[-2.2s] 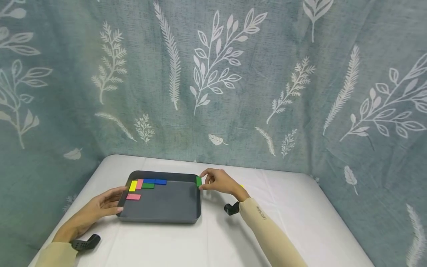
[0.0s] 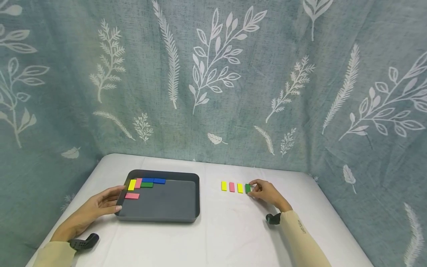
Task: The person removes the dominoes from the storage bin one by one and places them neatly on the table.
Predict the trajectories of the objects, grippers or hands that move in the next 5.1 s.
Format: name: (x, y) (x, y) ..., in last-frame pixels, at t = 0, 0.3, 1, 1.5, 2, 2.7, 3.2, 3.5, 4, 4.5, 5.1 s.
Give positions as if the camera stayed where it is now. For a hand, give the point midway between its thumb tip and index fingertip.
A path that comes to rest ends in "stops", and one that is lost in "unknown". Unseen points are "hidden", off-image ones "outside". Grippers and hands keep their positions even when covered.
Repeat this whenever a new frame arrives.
right hand: (252, 187) (252, 187) (245, 181) (223, 175) (200, 175) (173, 180) (165, 183) (162, 183) (160, 187) (156, 186) (156, 188)

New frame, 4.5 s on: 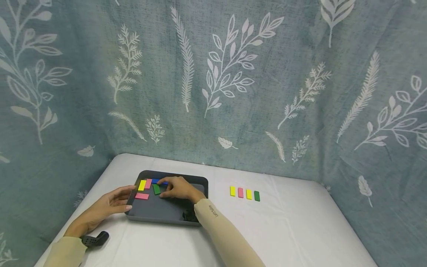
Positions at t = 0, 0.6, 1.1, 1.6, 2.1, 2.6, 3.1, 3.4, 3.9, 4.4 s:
green domino: (157, 189) (158, 191) (161, 192) (173, 184) (190, 182) (208, 183) (232, 186) (246, 190) (265, 196) (266, 196)
right hand: (166, 187) (166, 189) (168, 190) (179, 184) (196, 181) (214, 182) (236, 185) (251, 188) (269, 194) (270, 195)

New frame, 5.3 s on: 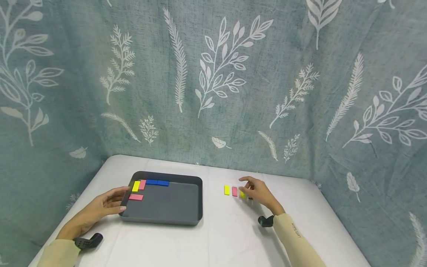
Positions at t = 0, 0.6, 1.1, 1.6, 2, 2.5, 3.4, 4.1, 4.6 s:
right hand: (243, 182) (214, 178) (194, 177) (181, 179) (175, 181) (173, 186) (167, 187) (171, 186) (179, 182)

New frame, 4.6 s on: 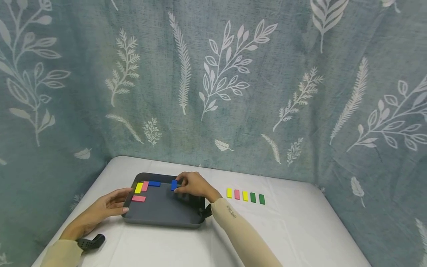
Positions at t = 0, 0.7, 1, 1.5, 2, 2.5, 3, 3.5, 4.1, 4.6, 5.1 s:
blue domino: (174, 185) (195, 185) (205, 186) (221, 193) (230, 201) (230, 204) stops
right hand: (182, 184) (201, 184) (211, 185) (227, 193) (236, 199) (236, 202) (235, 203) (232, 192) (206, 182) (188, 181) (174, 182)

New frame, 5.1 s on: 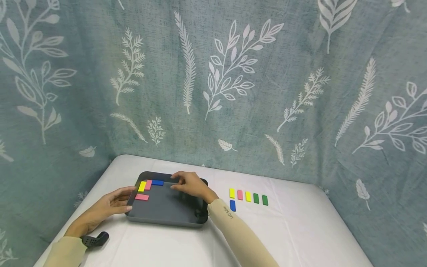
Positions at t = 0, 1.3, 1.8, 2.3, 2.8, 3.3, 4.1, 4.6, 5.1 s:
blue domino: (158, 182) (156, 186) (157, 187) (158, 187) (162, 186) (173, 183) (195, 183) (208, 184) (221, 191)
right hand: (178, 181) (167, 188) (165, 185) (166, 186) (170, 184) (180, 181) (201, 182) (214, 184) (226, 190)

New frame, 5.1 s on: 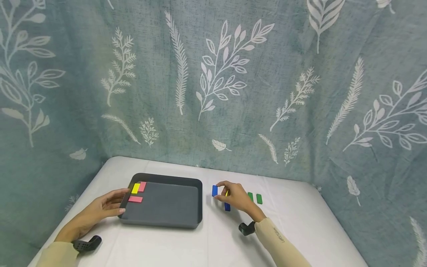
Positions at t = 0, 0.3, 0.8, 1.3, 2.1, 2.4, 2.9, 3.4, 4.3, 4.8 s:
blue domino: (215, 191) (222, 196) (233, 202) (235, 205) stops
right hand: (220, 189) (228, 194) (238, 201) (240, 203) (240, 201) (236, 195) (216, 188) (197, 185) (166, 185) (154, 187)

